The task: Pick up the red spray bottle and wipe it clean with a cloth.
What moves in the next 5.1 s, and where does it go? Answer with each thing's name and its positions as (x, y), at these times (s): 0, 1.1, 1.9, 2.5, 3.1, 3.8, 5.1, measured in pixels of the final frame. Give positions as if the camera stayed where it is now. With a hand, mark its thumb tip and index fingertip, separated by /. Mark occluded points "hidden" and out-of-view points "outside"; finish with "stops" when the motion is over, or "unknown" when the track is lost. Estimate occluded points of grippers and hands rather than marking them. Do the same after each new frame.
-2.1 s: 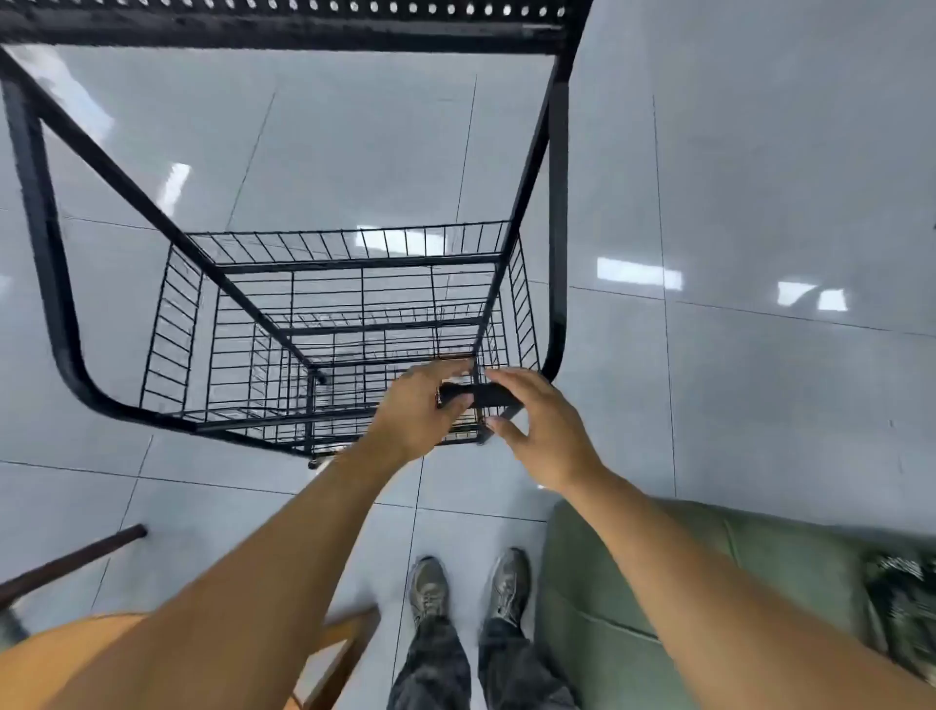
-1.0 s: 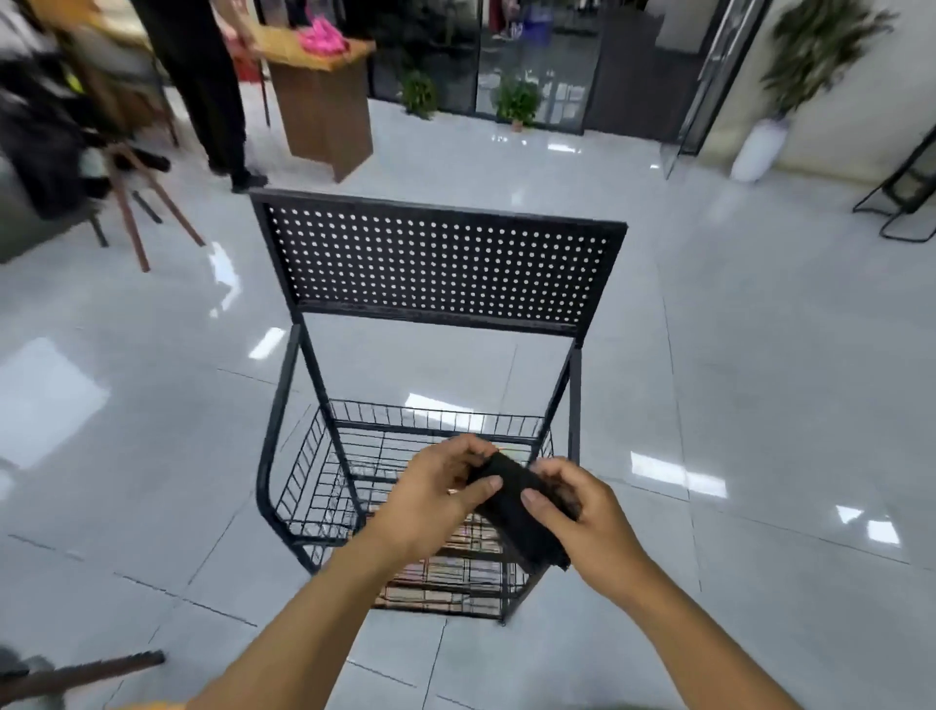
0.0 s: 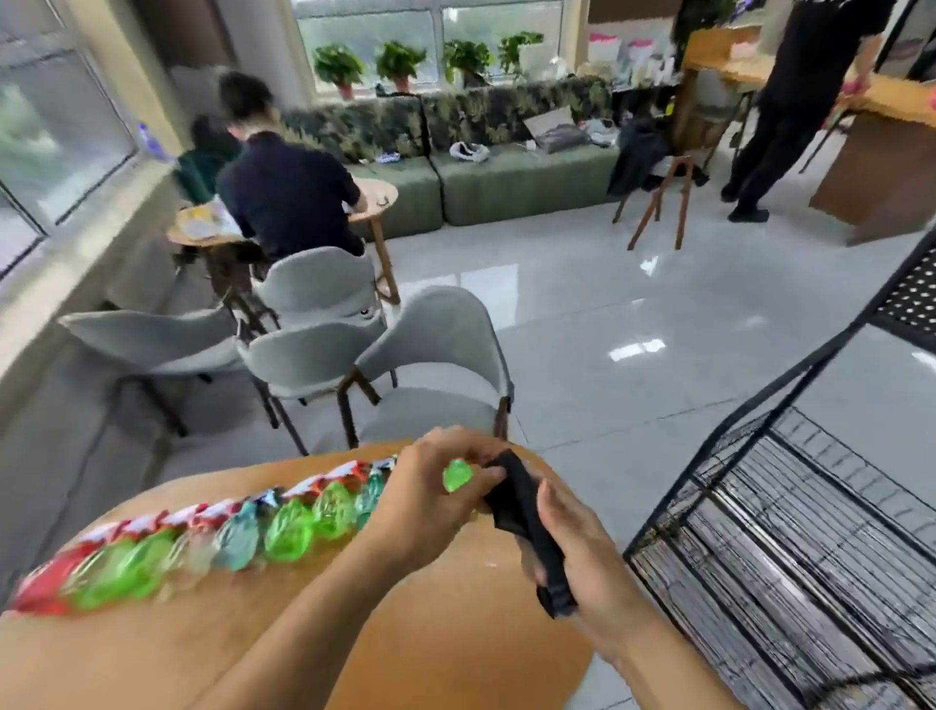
black cloth: (529, 527) (141, 603) outside outside (218, 697) (208, 693) (235, 684)
red spray bottle: (56, 581) outside outside outside outside outside outside
left hand: (497, 469)/(506, 467) (34, 597)/(10, 579) outside outside/(125, 705) outside/(165, 686) outside/(158, 689) outside/(189, 683)
right hand: (534, 472)/(499, 477) (140, 579)/(134, 590) outside outside/(185, 688) (208, 694)/(212, 672) (200, 689)/(199, 668) (222, 671)/(214, 656)

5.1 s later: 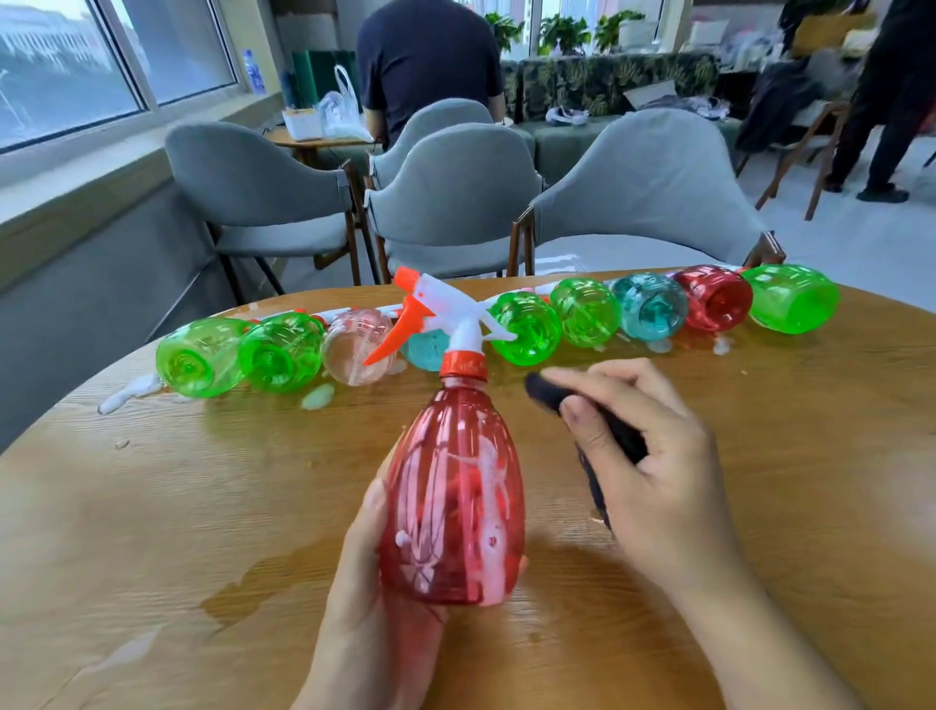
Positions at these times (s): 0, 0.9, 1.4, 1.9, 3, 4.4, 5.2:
black cloth: (607, 427) (573, 583) (538, 475) (571, 558) (543, 457) (583, 436) (529, 467)
red spray bottle: (456, 476) (445, 467) (479, 494) (447, 472) (476, 488) (490, 490) (472, 482)
left hand: (415, 552)/(461, 450) (423, 460)/(425, 412) (459, 481)/(458, 411) (409, 467)/(410, 406) (443, 479)/(451, 411) (476, 491)/(467, 423) (432, 467)/(445, 421)
right hand: (570, 401)/(545, 373) (555, 508)/(509, 528) (511, 455)/(484, 426) (523, 558)/(508, 582) (515, 451)/(495, 411) (541, 429)/(518, 408) (501, 467)/(478, 436)

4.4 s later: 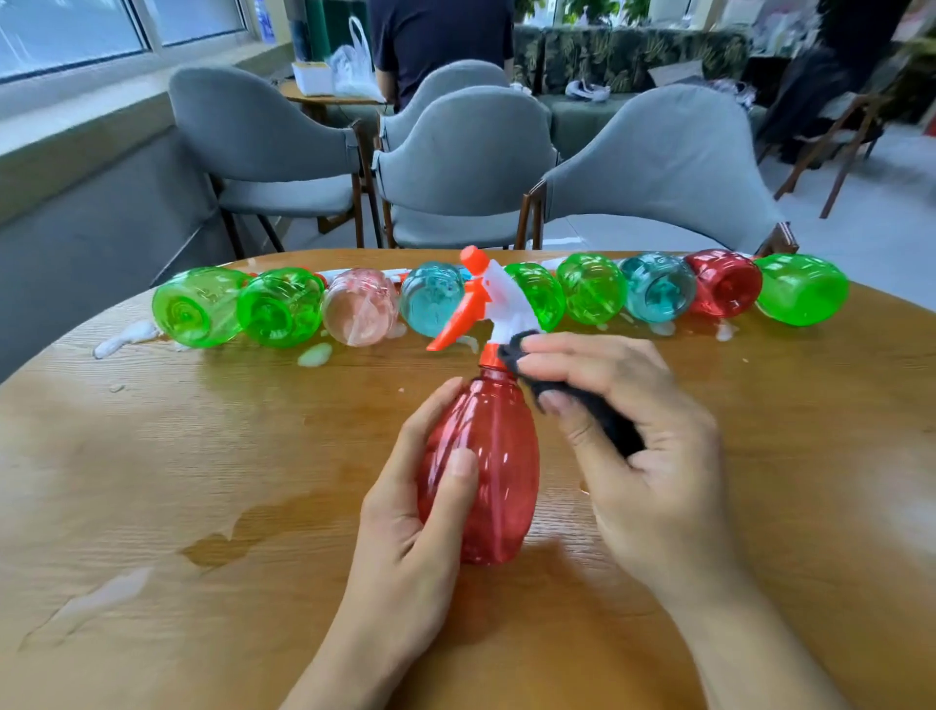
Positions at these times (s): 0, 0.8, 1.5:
black cloth: (582, 401) (525, 430) (560, 413)
red spray bottle: (484, 451) (466, 441) (472, 427)
left hand: (470, 450)/(466, 383) (427, 422)/(443, 382) (460, 430)/(449, 375)
right hand: (540, 393)/(518, 369) (497, 429)/(475, 396) (522, 402)/(523, 372)

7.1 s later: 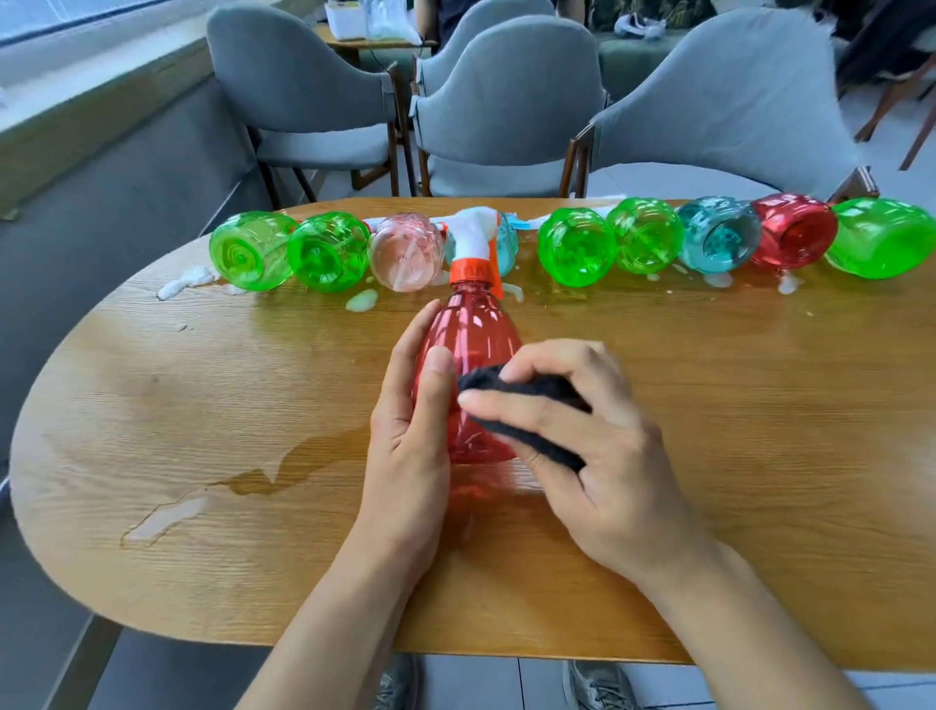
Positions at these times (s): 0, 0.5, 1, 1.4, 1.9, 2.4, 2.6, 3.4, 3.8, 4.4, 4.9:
black cloth: hidden (581, 387) (626, 336) (514, 432) (566, 377) (568, 392) (570, 395) (508, 427) (564, 381) (579, 354) (558, 387)
red spray bottle: hidden hidden (526, 378) (468, 354) (503, 374) (453, 344) (475, 358) (431, 341) (475, 354) (506, 373) (466, 355)

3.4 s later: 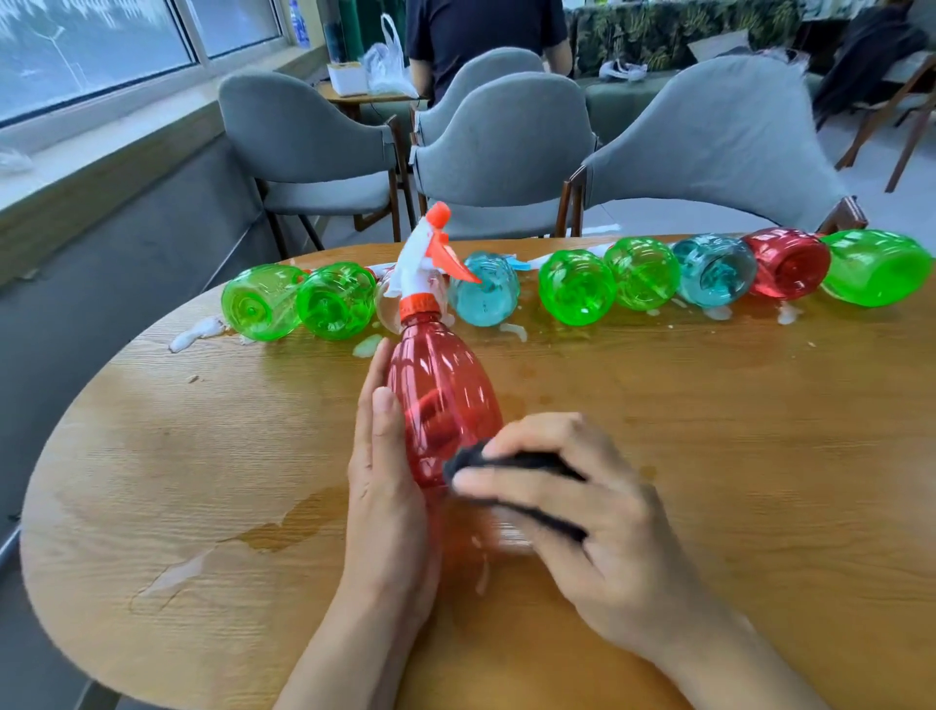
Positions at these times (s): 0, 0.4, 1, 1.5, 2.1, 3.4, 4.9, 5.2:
black cloth: (519, 477) (572, 428) (585, 400) (566, 434) (575, 328) (487, 350) (610, 274) (603, 276)
red spray bottle: (439, 392) (482, 404) (514, 422) (474, 405) (477, 449) (459, 443) stops
left hand: (399, 380)/(406, 330) (440, 387)/(448, 331) (490, 426)/(481, 355) (483, 421)/(438, 351) (504, 483)/(450, 385) (479, 469)/(424, 377) (497, 486)/(437, 382) (496, 488)/(439, 384)
right hand: (495, 481)/(470, 454) (544, 425)/(525, 379) (564, 398)/(551, 349) (542, 429)/(526, 380) (552, 320)/(547, 280) (462, 340)/(445, 322) (574, 272)/(556, 239) (575, 270)/(558, 234)

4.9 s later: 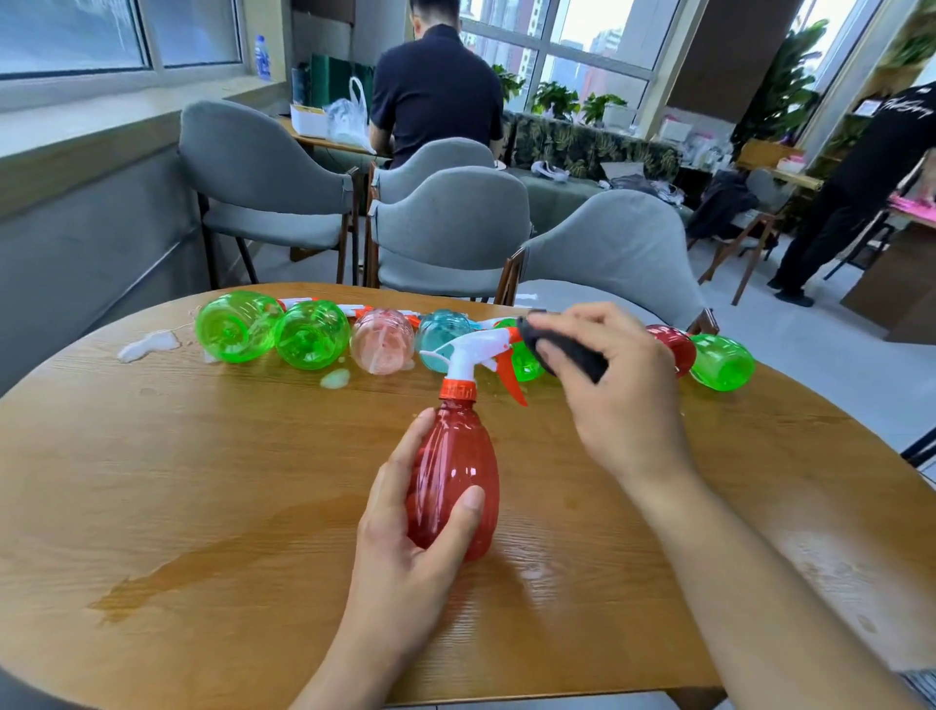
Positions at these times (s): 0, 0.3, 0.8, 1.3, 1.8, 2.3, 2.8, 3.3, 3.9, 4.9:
black cloth: (567, 348) (560, 349) (486, 371) (513, 372) (533, 494) (536, 486) (535, 488) (503, 392) (499, 376) (474, 343)
red spray bottle: (455, 468) (453, 468) (452, 468) (449, 465) (457, 450) (458, 453) (457, 464) (464, 472) (463, 468) (470, 474)
left hand: (477, 499)/(432, 415) (478, 500)/(434, 416) (472, 495)/(428, 413) (470, 494)/(426, 416) (403, 460)/(419, 416) (427, 464)/(424, 413) (441, 472)/(426, 409) (488, 509)/(443, 414) (486, 505)/(438, 413) (496, 510)/(449, 420)
right hand: (542, 344)/(532, 319) (540, 341)/(532, 314) (473, 372)/(459, 353) (504, 364)/(494, 338) (515, 475)/(508, 447) (518, 468)/(509, 441) (515, 474)/(508, 447) (490, 385)/(483, 365) (483, 372)/(473, 356) (462, 339)/(451, 327)

